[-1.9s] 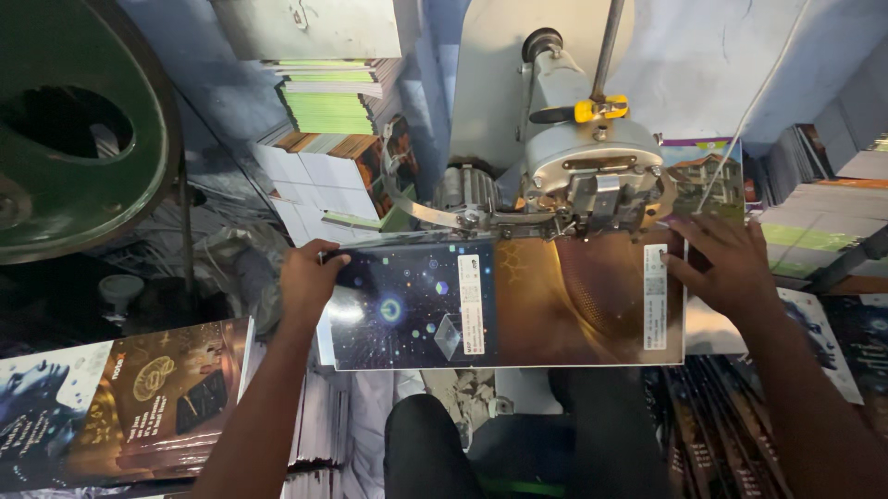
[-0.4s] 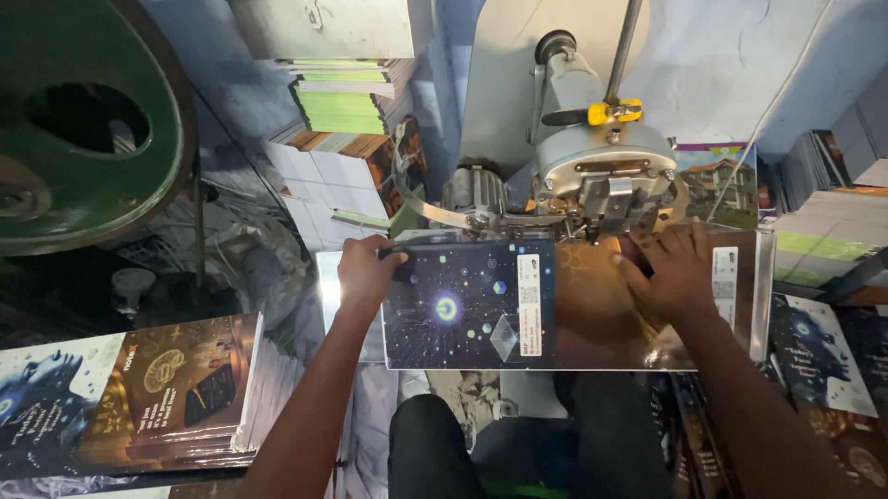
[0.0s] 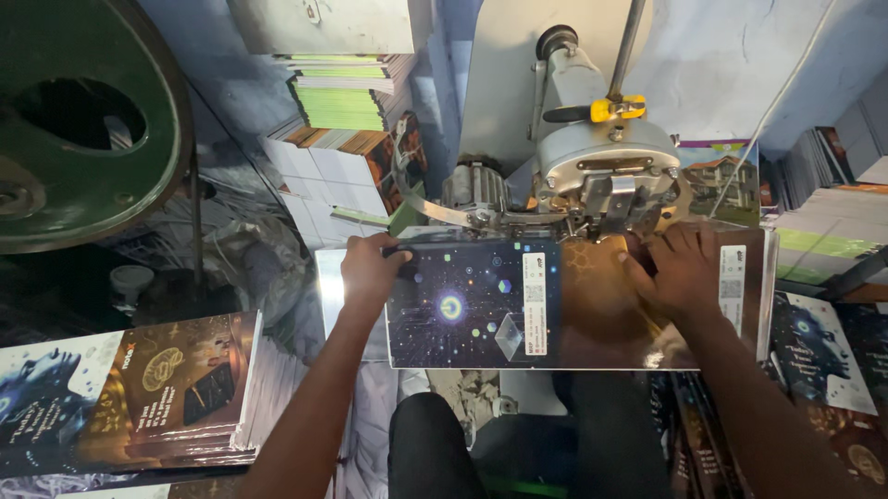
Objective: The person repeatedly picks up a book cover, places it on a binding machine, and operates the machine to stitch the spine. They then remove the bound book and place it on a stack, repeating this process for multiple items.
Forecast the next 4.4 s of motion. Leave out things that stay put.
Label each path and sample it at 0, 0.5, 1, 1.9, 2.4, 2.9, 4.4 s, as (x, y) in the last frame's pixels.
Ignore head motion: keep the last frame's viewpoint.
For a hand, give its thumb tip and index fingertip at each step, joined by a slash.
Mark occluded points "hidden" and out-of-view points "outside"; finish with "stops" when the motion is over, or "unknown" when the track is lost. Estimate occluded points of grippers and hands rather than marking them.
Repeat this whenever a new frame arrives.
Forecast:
long glossy blue and brown booklet: (570, 301) (613, 297) (623, 297) (667, 296) (688, 294) (713, 301) (752, 294)
left hand: (407, 257)/(393, 241) (446, 271)/(437, 250) (454, 276)/(449, 255) (489, 280)/(492, 256) (506, 281)/(511, 253) (523, 287)/(532, 254) (550, 299)/(564, 258)
right hand: (623, 260)/(645, 235) (607, 265)/(620, 233) (616, 265)/(630, 230) (621, 263)/(626, 225) (642, 263)/(650, 233) (602, 269)/(611, 238) (643, 265)/(657, 238)

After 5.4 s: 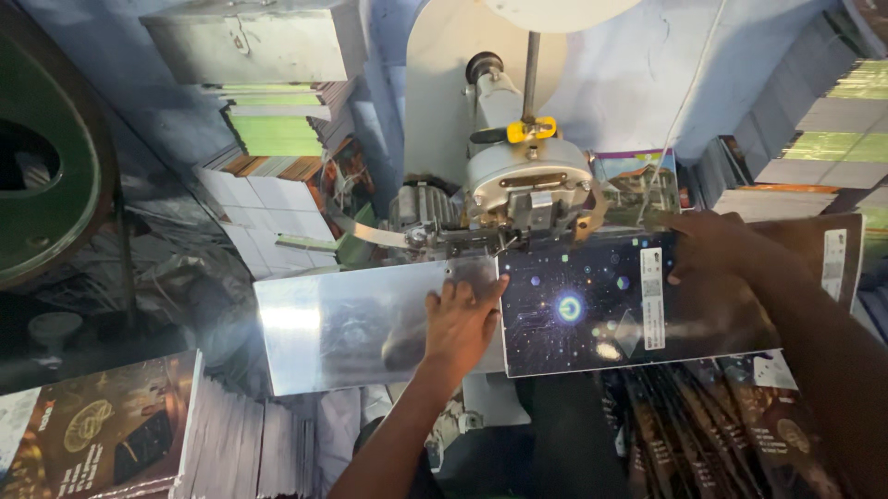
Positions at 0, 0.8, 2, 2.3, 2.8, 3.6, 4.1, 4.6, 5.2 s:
long glossy blue and brown booklet: (677, 295) (756, 308) outside (853, 384) (853, 384) (853, 384) hidden hidden hidden
long glossy blue and brown booklet: (62, 441) (62, 441) (62, 441) (62, 441) (62, 441) (62, 441) (62, 441) outside outside
left hand: (495, 317)/(505, 282) (499, 323)/(508, 286) (506, 333)/(509, 290) (507, 335)/(510, 290) (502, 338)/(506, 287) (322, 378)/(302, 336) (204, 426)/(170, 393) (212, 467)/(143, 445) (201, 471)/(150, 462)
right hand: (677, 280)/(656, 220) (768, 283)/(767, 262) (818, 372)/(845, 324) (725, 371)/(742, 324) (668, 305)/(684, 261) (413, 329)/(398, 299) (347, 310)/(343, 265) stops

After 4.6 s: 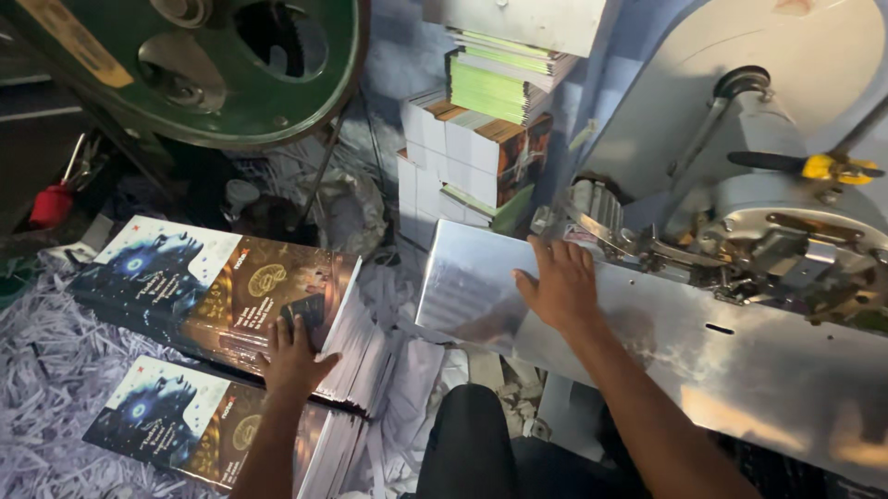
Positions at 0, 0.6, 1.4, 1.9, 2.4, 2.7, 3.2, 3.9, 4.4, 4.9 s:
long glossy blue and brown booklet: (211, 286) (215, 294) (208, 306) (250, 320) (313, 306) (352, 303) (360, 303) (358, 299) (360, 308) (387, 307)
left hand: (338, 357)/(296, 315) (337, 357)/(305, 331) (316, 349)/(284, 332) (372, 374)/(329, 347) (362, 304)/(349, 290) (388, 256)/(376, 218) (396, 256)/(393, 237) (389, 252)/(381, 241) (398, 260)/(390, 244) (376, 250)/(347, 242)
right hand: (516, 275)/(532, 237) (518, 277)/(534, 234) (348, 307)/(345, 321) (362, 321)/(362, 309) (446, 310)/(440, 278) (484, 314)/(474, 283) (485, 312)/(477, 283) (488, 313)/(525, 264) (497, 346)/(491, 339) (560, 342)/(548, 329)

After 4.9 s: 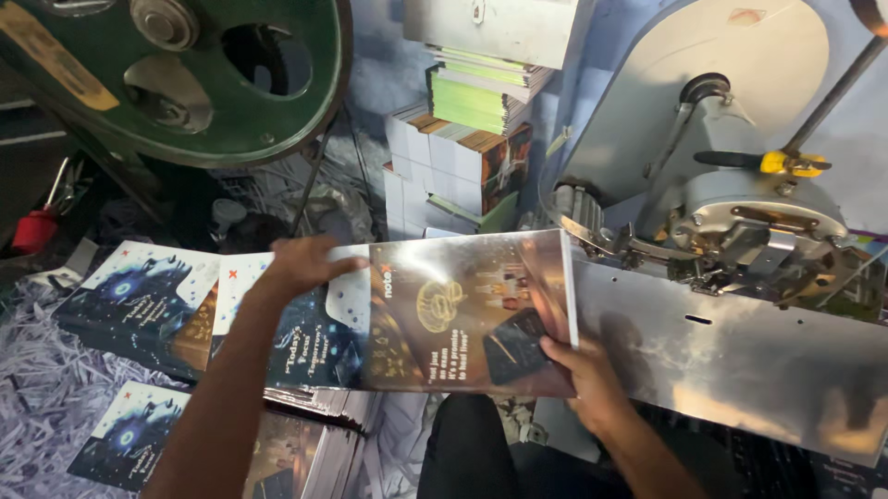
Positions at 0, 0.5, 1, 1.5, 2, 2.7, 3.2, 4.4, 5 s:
long glossy blue and brown booklet: (377, 317) (390, 324) (362, 311) (327, 295) (298, 326) (264, 301) (334, 257) (469, 295) (521, 304)
left hand: (365, 265)/(335, 259) (229, 270)/(209, 261) (177, 373)/(170, 345) (65, 362)/(38, 343) (41, 336)/(14, 325) outside (139, 182)/(124, 162) (344, 217)/(339, 202) (394, 224)/(390, 210)
right hand: (548, 343)/(536, 332) (582, 348)/(567, 346) (554, 330)/(544, 322) (552, 274)/(529, 278) (563, 257)/(521, 295) (504, 309)/(484, 302) (534, 279)/(518, 271) (642, 291)/(647, 313) (703, 304)/(720, 332)

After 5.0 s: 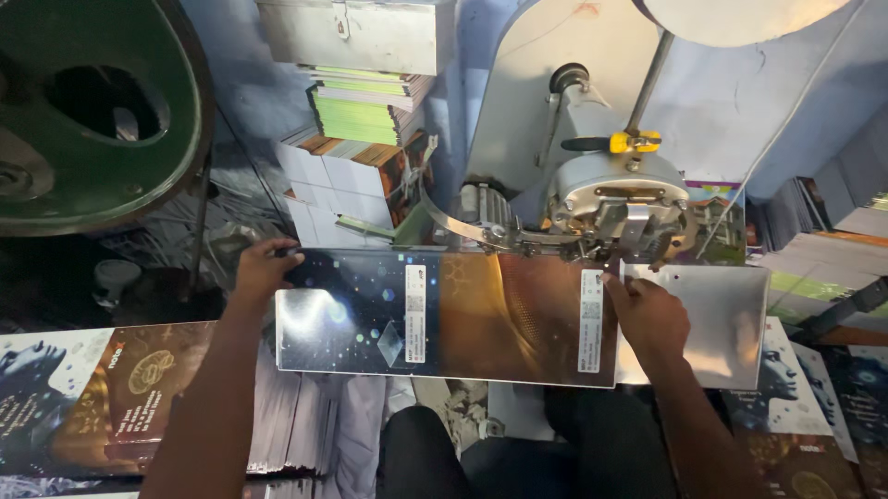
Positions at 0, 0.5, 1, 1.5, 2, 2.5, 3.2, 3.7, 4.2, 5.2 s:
long glossy blue and brown booklet: (443, 315) (457, 318) (462, 319) (483, 318) (512, 319) (519, 321) (554, 322) (570, 318) (594, 324) (627, 321)
left hand: (301, 258)/(295, 244) (316, 260)/(311, 245) (317, 262)/(312, 249) (338, 261)/(326, 249) (364, 264)/(349, 249) (370, 266)/(355, 250) (399, 274)/(389, 250) (413, 273)/(402, 246) (434, 279)/(421, 267) (456, 285)/(459, 271)
right hand: (606, 281)/(627, 302) (624, 289)/(628, 257) (627, 292)/(632, 257) (653, 292)/(661, 263) (679, 292)/(683, 256) (685, 291)/(692, 256) (628, 284)/(642, 255) (645, 284)/(657, 259) (610, 285)/(618, 261) (634, 280)/(649, 261)

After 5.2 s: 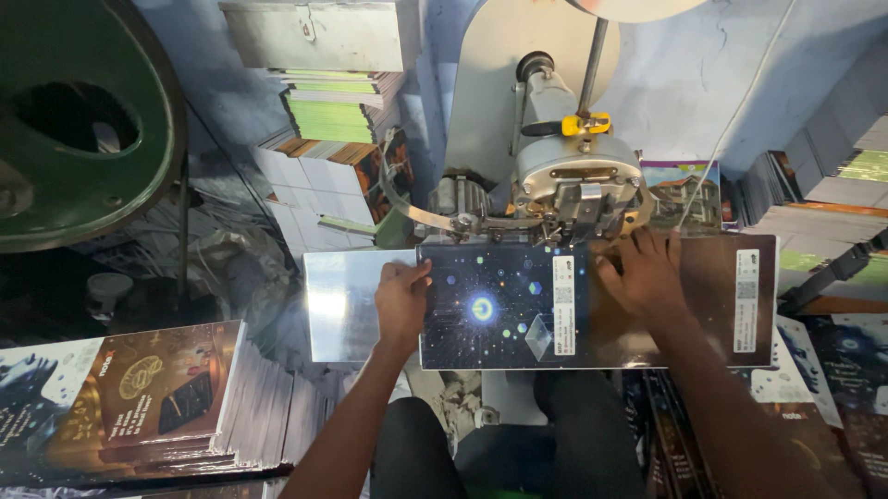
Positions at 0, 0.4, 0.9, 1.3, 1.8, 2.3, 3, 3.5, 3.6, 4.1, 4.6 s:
long glossy blue and brown booklet: (594, 304) (614, 305) (641, 303) (650, 302) (674, 304) (701, 302) (713, 300) (712, 301) (713, 303) (785, 313) (830, 375)
left hand: (426, 277)/(428, 264) (443, 278)/(446, 263) (471, 278)/(477, 262) (477, 278)/(485, 261) (499, 282)/(508, 265) (523, 281)/(532, 265) (538, 283)/(545, 261) (537, 287)/(546, 260) (537, 288)/(546, 261) (534, 294)/(541, 259) (536, 298)/(540, 260)
right hand: (601, 263)/(616, 244) (581, 267)/(587, 239) (611, 265)/(620, 243) (617, 264)/(626, 239) (575, 269)/(583, 239) (600, 269)/(610, 238) (614, 268)/(625, 238) (699, 287)/(679, 236) (701, 287)/(684, 228) (777, 299)/(764, 260) (847, 367)/(856, 347)

